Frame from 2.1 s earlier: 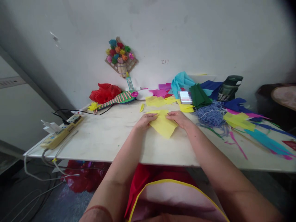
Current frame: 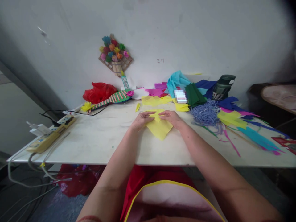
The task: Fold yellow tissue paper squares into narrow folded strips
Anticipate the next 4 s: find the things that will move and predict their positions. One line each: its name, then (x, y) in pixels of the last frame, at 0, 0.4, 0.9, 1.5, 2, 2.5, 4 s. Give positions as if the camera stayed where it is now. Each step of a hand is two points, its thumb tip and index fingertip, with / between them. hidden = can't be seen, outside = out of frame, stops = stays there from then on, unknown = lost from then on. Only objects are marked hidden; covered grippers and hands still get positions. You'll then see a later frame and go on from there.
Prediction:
left hand: (155, 119)/(156, 113) (155, 119)/(156, 119) (158, 120)/(155, 122) (159, 122)/(155, 124) (159, 123)/(154, 125) (155, 114)/(152, 117) (151, 113)/(150, 117)

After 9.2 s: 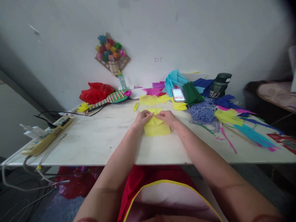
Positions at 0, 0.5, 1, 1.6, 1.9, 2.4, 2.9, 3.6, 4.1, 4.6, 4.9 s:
left hand: (154, 114)/(151, 116) (153, 113)/(150, 116) (152, 112)/(149, 115) (149, 110)/(148, 114) (150, 112)/(149, 115) (148, 111)/(147, 115) (148, 112)/(148, 114) (147, 109)/(146, 116) (151, 112)/(149, 117) (154, 114)/(151, 119) (154, 115)/(150, 119)
right hand: (156, 116)/(157, 118) (156, 115)/(159, 118) (159, 113)/(160, 115) (158, 113)/(159, 115) (156, 116)/(157, 117) (157, 113)/(155, 112) (158, 115)/(155, 113) (158, 117)/(154, 116) (160, 113)/(157, 113) (156, 115)/(159, 119) (156, 116)/(157, 118)

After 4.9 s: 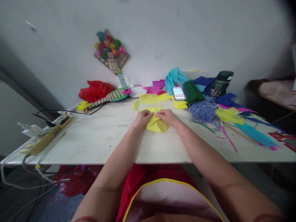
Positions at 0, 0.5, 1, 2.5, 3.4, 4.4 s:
yellow tissue paper square: (157, 121) (156, 122) (157, 121) (150, 111) (154, 117) (155, 116)
left hand: (154, 113)/(150, 117) (155, 114)/(151, 117) (151, 110)/(150, 116) (146, 107)/(144, 110) (152, 113)/(150, 115) (150, 112)/(149, 113)

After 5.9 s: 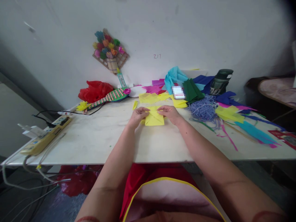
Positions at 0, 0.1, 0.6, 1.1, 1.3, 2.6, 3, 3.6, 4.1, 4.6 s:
left hand: (150, 113)/(149, 111) (150, 113)/(150, 110) (151, 114)/(152, 108) (153, 114)/(153, 112) (153, 114)/(152, 116) (151, 110)/(148, 113) (148, 108)/(147, 106) (149, 113)/(151, 109) (152, 116)/(151, 113) (149, 113)/(148, 111)
right hand: (158, 112)/(157, 110) (158, 113)/(157, 109) (157, 113)/(157, 115) (157, 114)/(156, 115) (156, 115)/(156, 116) (156, 112)/(158, 115) (155, 115)/(154, 104) (156, 114)/(154, 109) (156, 115)/(154, 113) (157, 118)/(149, 110)

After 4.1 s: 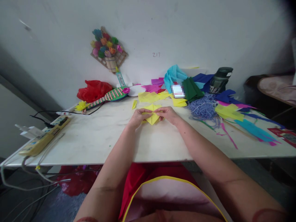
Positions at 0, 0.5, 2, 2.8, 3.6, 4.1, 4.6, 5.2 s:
left hand: (152, 115)/(151, 112) (148, 112)/(147, 110) (149, 114)/(151, 111) (151, 114)/(151, 112) (149, 111)/(149, 110) (150, 112)/(150, 109) (154, 117)/(153, 105) (152, 112)/(150, 116)
right hand: (156, 114)/(154, 112) (156, 118)/(149, 109) (152, 112)/(153, 114) (153, 112)/(155, 114) (155, 113)/(157, 112) (156, 110)/(159, 110) (156, 114)/(156, 113) (156, 113)/(157, 112)

